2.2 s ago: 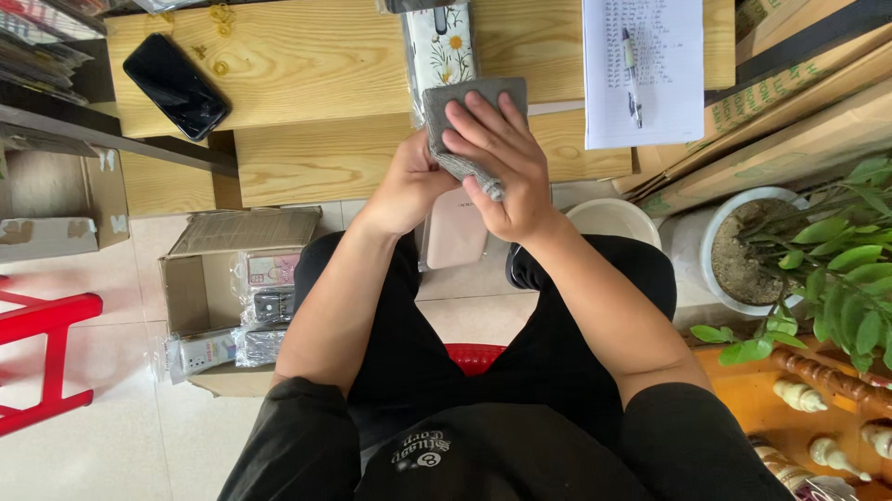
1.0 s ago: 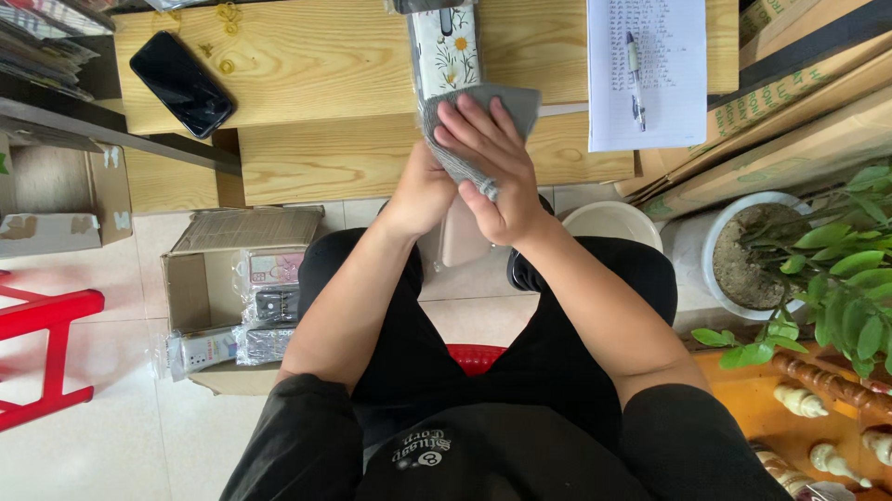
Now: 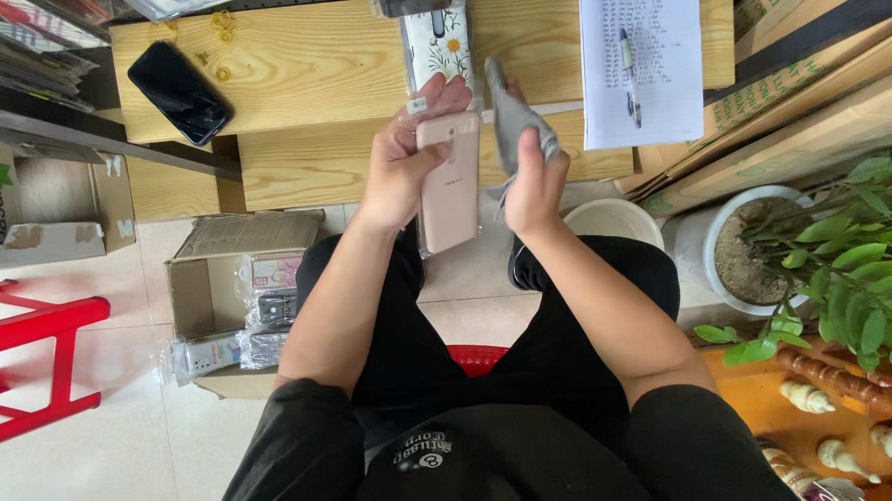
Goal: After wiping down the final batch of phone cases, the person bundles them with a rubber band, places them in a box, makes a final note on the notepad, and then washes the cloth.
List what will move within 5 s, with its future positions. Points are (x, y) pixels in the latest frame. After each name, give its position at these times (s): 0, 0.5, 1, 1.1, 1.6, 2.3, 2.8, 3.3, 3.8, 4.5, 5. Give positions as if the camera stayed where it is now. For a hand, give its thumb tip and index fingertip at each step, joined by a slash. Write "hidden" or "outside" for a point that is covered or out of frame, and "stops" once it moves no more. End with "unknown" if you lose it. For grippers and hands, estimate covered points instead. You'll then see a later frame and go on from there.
pink phone case in clear plastic sleeve: (449, 182) (452, 197) (456, 181) (460, 176) (441, 220) (419, 101) (350, 88) (389, 77) (429, 99) (431, 97) (436, 113)
gray cleaning cloth: (514, 128) (478, 128) (519, 121) (512, 100) (446, 133) (437, 144) (464, 174) (468, 160) (526, 120) (500, 136) (441, 177)
left hand: (452, 151)/(440, 87) (467, 168)/(458, 102) (452, 141)/(450, 93) (452, 133)/(458, 102) (407, 115)/(447, 106) (384, 95)/(449, 93) (271, 80)/(329, 41) (408, 105)/(402, 85) (447, 129)/(444, 108) (431, 124)/(413, 84) (395, 151)/(453, 141)
right hand: (528, 137)/(514, 96) (485, 154)/(476, 104) (551, 118)/(523, 108) (517, 150)/(500, 93) (423, 191)/(414, 136) (417, 209)/(398, 170) (486, 164)/(495, 200) (481, 177)/(465, 187) (536, 133)/(515, 113) (494, 161)/(499, 126) (415, 260)/(392, 209)

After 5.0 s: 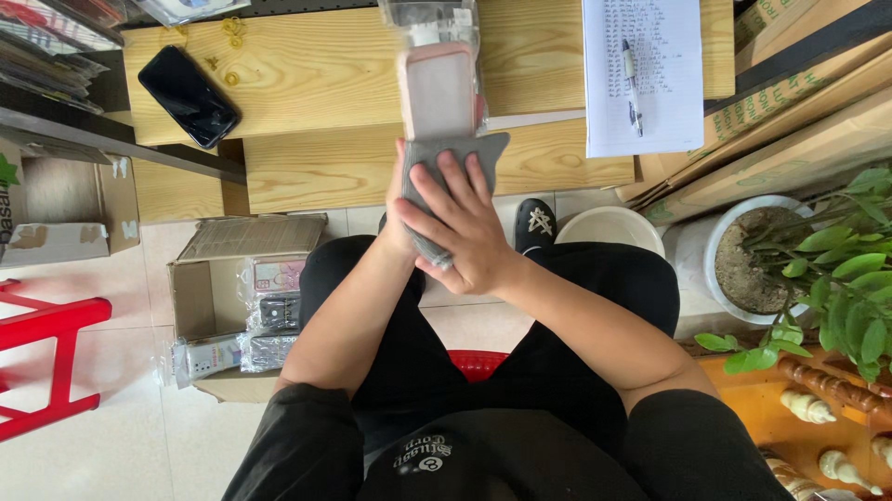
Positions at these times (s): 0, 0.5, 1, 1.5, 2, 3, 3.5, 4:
pink phone case in clear plastic sleeve: (442, 118) (493, 215) (473, 134) (474, 94) (521, 175) (446, 119) (503, 157) (446, 103)
gray cleaning cloth: (446, 181) (529, 100) (562, 97) (465, 153) (543, 95) (488, 144) (548, 96) (455, 169)
left hand: (400, 155)/(458, 147) (484, 191)/(537, 184) (455, 167)/(470, 122) (408, 141)/(463, 119) (516, 196)/(530, 143) (443, 154)/(432, 94) (496, 194)/(498, 126) (420, 126)/(432, 79)
right hand: (419, 263)/(398, 212) (504, 167)/(493, 105) (562, 135)/(562, 78) (426, 220)/(421, 160) (545, 134)/(531, 81) (484, 176)/(486, 124) (550, 127)/(565, 68) (450, 242)/(434, 182)

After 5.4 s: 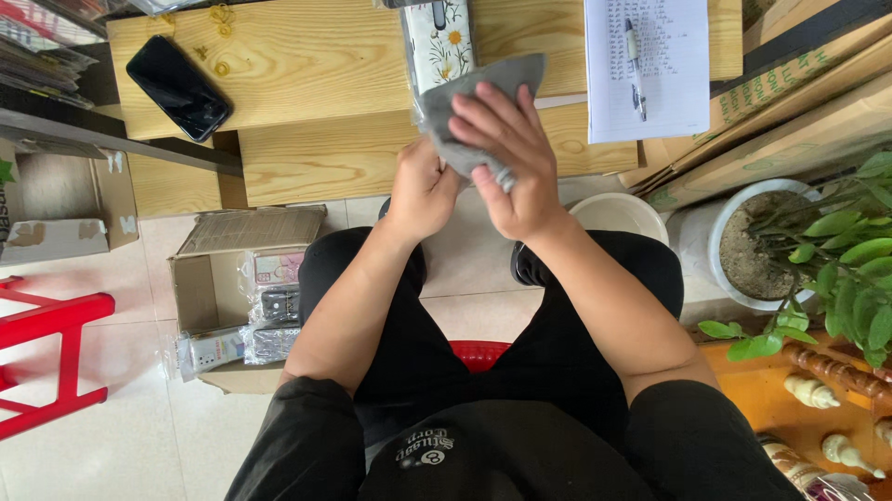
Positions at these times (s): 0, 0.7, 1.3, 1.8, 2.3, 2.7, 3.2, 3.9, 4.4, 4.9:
pink phone case in clear plastic sleeve: hidden (472, 153) (460, 220) (449, 241) (447, 196) (452, 188) (457, 182) (441, 175) (446, 167) (417, 95)
gray cleaning cloth: (477, 111) (499, 126) (474, 113) (471, 138) (503, 125) (475, 118) (520, 110) (470, 129) (514, 118) (514, 132)
left hand: (459, 162)/(457, 171) (478, 164)/(494, 132) (468, 174)/(484, 138) (466, 184)/(468, 124) (449, 173)/(451, 93) (457, 162)/(448, 85) (450, 141)/(451, 103) (437, 115)/(441, 117) (442, 116)/(439, 117) (410, 113)/(388, 85)
right hand: (477, 169)/(453, 129) (517, 117)/(498, 86) (461, 182)/(434, 137) (439, 213)/(412, 166) (513, 136)/(497, 102) (482, 163)/(471, 116) (551, 104)/(527, 98) (483, 181)/(458, 134) (545, 101)/(520, 102) (543, 120)/(535, 125)

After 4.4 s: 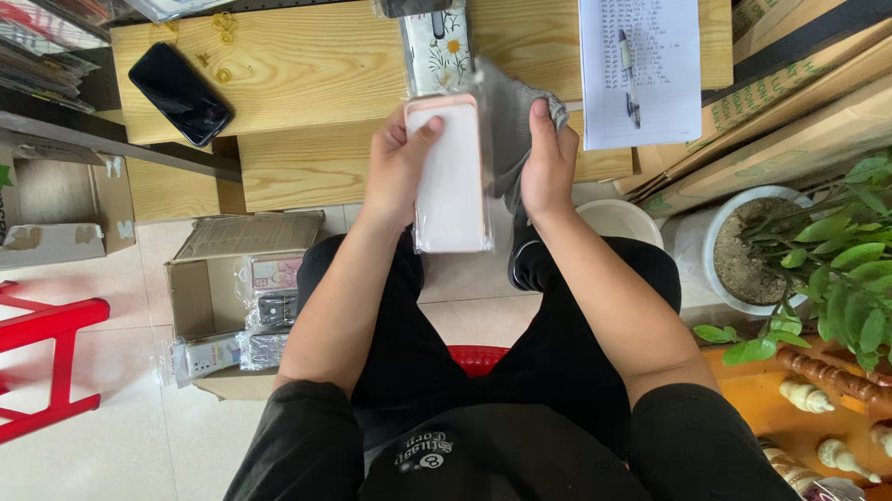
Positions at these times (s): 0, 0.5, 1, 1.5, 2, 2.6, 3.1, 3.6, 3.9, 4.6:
pink phone case in clear plastic sleeve: (449, 173) (421, 103) (424, 108) (390, 99) (438, 116) (478, 165) (408, 121) (387, 130) (453, 189) (446, 147)
gray cleaning cloth: (514, 125) (515, 139) (512, 144) (473, 163) (533, 85) (537, 121) (427, 190) (414, 218) (469, 168) (721, 193)
left hand: (445, 123)/(441, 124) (413, 119)/(392, 93) (441, 135)/(426, 103) (410, 124)/(392, 95) (453, 144)/(447, 127) (470, 194)/(474, 157) (351, 111)/(431, 77) (356, 101)/(369, 76) (445, 134)/(431, 89) (433, 144)/(418, 86)
right hand: (545, 109)/(520, 110) (544, 127)/(535, 132) (524, 131)/(517, 95) (489, 166)/(485, 129) (510, 132)/(507, 88) (585, 107)/(568, 89) (412, 279)/(384, 220) (429, 270)/(403, 227) (483, 208)/(463, 157) (792, 219)/(770, 201)

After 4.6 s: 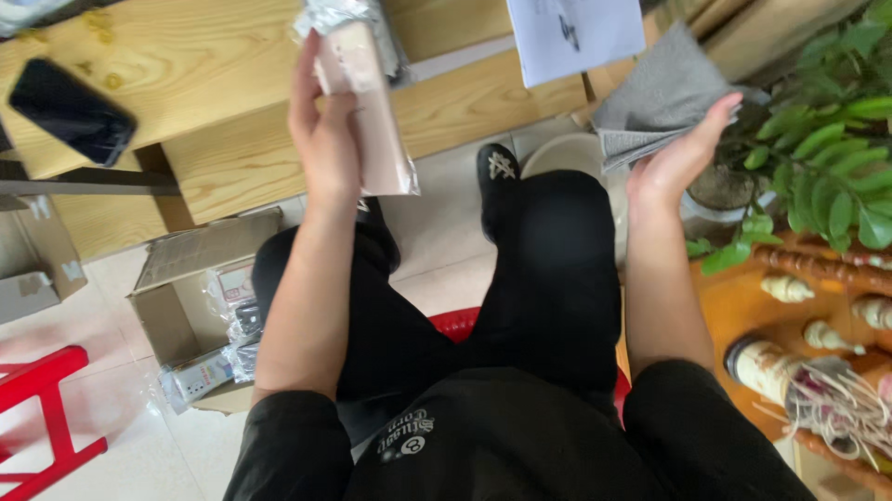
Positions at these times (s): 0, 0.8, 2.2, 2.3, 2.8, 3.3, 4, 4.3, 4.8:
pink phone case in clear plastic sleeve: (365, 109) (340, 99) (372, 65) (388, 71) (372, 263) (374, 234) (391, 320) (399, 320) (404, 318)
gray cleaning cloth: (666, 97) (577, 183) hidden hidden hidden hidden hidden hidden hidden
stack of packaged phone cases: (386, 42) (386, 42) (384, 78) (392, 79) (349, 244) (361, 204) (405, 310) (418, 308) (422, 307)
left hand: (349, 108)/(315, 44) (327, 107)/(283, 43) (383, 73)/(338, 70) (399, 86)/(354, 74) (397, 278)/(272, 240) (402, 248)/(310, 200) (388, 299)/(399, 250) (396, 298)/(423, 256) (399, 301)/(415, 250)
right hand: (738, 109)/(718, 95) (598, 213)/(598, 209) (385, 87)/(396, 59) (405, 103)/(414, 65) (375, 284)/(394, 206) (374, 264)/(426, 174) (433, 368)/(429, 310) (450, 351)/(444, 302) (463, 344)/(433, 336)

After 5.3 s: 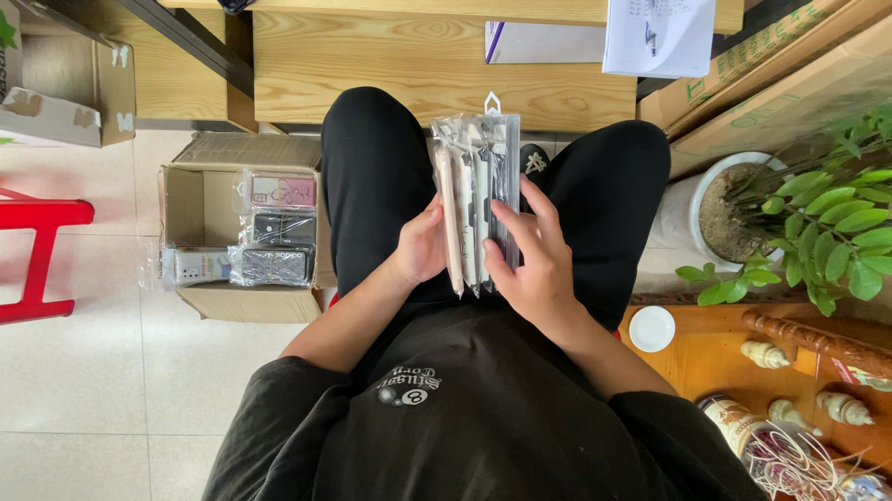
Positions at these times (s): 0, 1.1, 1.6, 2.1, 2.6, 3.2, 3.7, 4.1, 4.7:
pink phone case in clear plastic sleeve: (449, 220) (435, 241) (535, 186) (552, 181) (543, 180) (531, 217) (551, 271) (554, 286) (522, 256)
stack of packaged phone cases: (478, 203) (445, 212) (539, 158) (550, 156) (537, 157) (518, 193) (532, 247) (530, 266) (504, 232)
left hand: (444, 214)/(469, 179) (437, 253)/(366, 194) (361, 96)/(333, 44) outside unknown
right hand: (494, 245)/(495, 213) (442, 254)/(468, 175) (510, 209)/(533, 169) (546, 193)/(561, 155) (534, 196)/(542, 159) (520, 233)/(517, 188) (536, 293)/(536, 253) (553, 300)/(535, 270) (517, 285)/(513, 243)

